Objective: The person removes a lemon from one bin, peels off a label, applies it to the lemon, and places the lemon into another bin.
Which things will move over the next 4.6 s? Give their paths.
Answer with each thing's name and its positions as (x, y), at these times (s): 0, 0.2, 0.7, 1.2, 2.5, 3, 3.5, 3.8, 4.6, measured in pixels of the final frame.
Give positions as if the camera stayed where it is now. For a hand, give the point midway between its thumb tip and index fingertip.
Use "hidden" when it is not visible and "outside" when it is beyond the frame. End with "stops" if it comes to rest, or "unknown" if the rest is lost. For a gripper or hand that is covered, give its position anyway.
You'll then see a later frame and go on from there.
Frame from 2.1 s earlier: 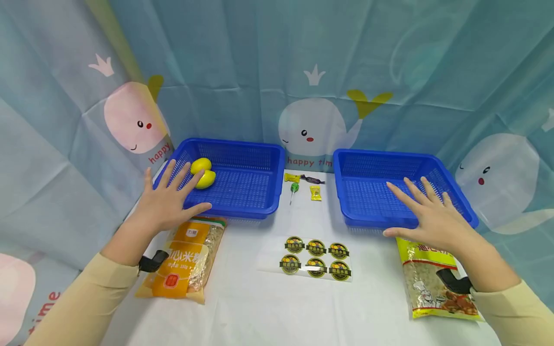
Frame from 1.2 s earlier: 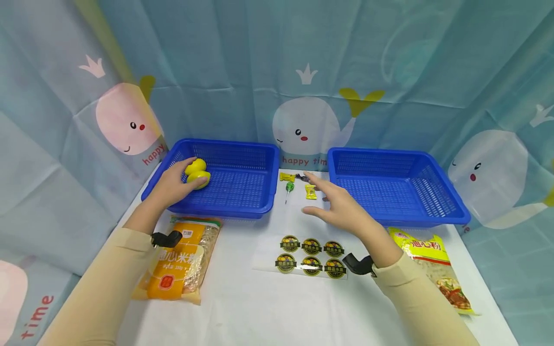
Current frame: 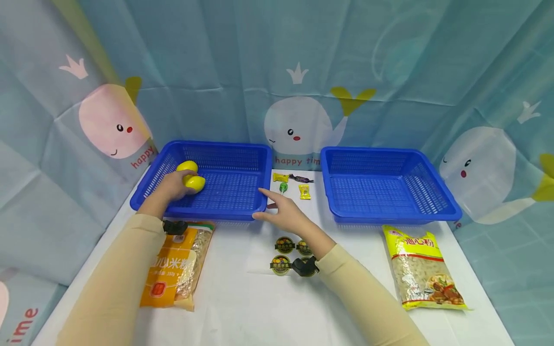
yellow lemon: (194, 184) (195, 185) (195, 180) (200, 180) (269, 203) (285, 209) (292, 215) (296, 220) (293, 216)
left hand: (187, 183) (188, 183) (184, 176) (189, 177) (261, 202) (275, 209) (283, 217) (285, 221) (283, 215)
right hand: (249, 202) (249, 202) (252, 201) (260, 200) (272, 200) (286, 208) (296, 216) (298, 221) (294, 215)

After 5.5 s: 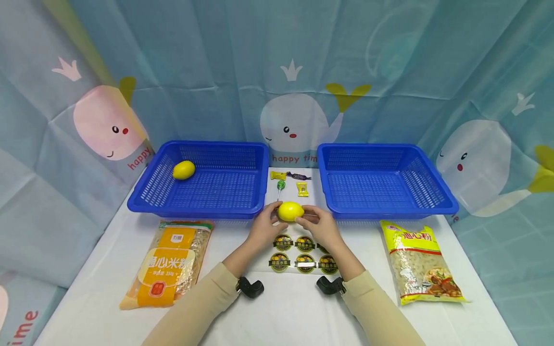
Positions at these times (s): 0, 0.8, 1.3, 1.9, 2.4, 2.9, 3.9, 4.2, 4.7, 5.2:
round black and gold sticker: (283, 242) (283, 242) (283, 242) (283, 242) (286, 243) (288, 243) (286, 244) (287, 244) (280, 241) (273, 236)
left hand: (279, 214) (278, 214) (277, 215) (271, 228) (277, 243) (281, 242) (276, 239) (281, 243) (275, 240) (269, 237)
right hand: (293, 214) (294, 214) (294, 215) (297, 235) (296, 243) (296, 246) (294, 245) (294, 245) (294, 245) (292, 233)

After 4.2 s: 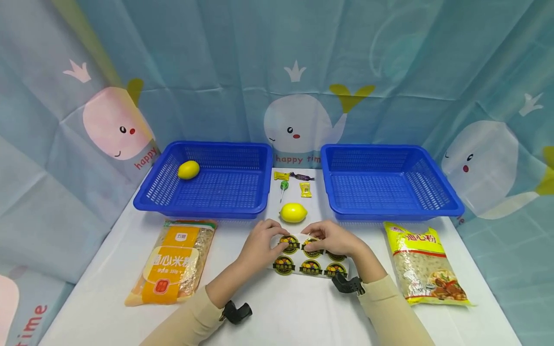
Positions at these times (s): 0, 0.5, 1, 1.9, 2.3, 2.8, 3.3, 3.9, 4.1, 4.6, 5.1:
yellow lemon: (293, 212) (293, 212) (293, 212) (293, 213) (294, 222) (296, 231) stops
round black and gold sticker: (289, 244) (282, 241) (276, 236) (278, 237) (279, 234) (280, 233) (282, 233) (290, 231) stops
left hand: (283, 243) (278, 240) (272, 236) (276, 237) (279, 233) (280, 231) (282, 231) stops
right hand: (297, 245) (297, 245) (294, 233) (286, 211) (290, 217) (292, 225) stops

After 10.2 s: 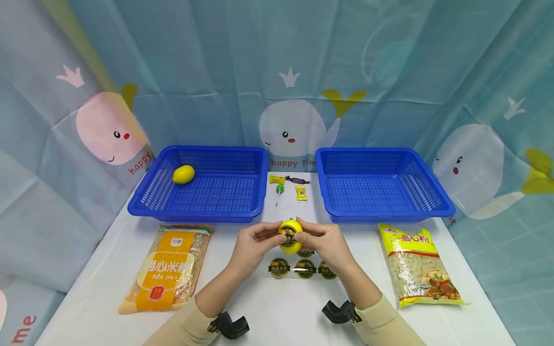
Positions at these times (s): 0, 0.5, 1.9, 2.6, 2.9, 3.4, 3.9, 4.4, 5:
yellow lemon: (291, 236) (290, 238) (289, 237) (292, 237) (300, 234) (321, 217) (337, 201) (403, 198) (403, 198)
round black and gold sticker: (287, 236) (285, 237) (284, 236) (287, 236) (296, 232) (316, 213) (334, 194) hidden hidden
left hand: (278, 233) (281, 233) (279, 233) (282, 233) (292, 229) (312, 212) (329, 194) (330, 193) (332, 200)
right hand: (289, 229) (290, 229) (404, 199) (442, 196) (437, 200) (437, 200) (436, 200) (436, 200) (441, 198)

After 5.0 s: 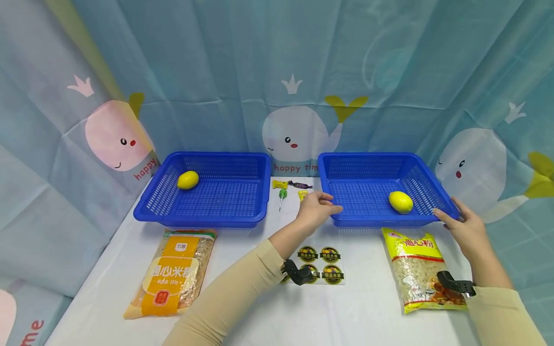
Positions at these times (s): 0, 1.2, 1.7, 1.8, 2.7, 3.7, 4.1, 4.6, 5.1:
yellow lemon: (188, 180) (188, 180) (188, 180) (188, 180) (188, 180) (197, 181) (200, 181) (203, 176) (206, 167)
left hand: (334, 204) (269, 177) (238, 153) (231, 149) (194, 153) (190, 177) (193, 177) (193, 172) (195, 162)
right hand: (445, 202) (321, 189) (265, 196) (258, 198) (249, 204) stops

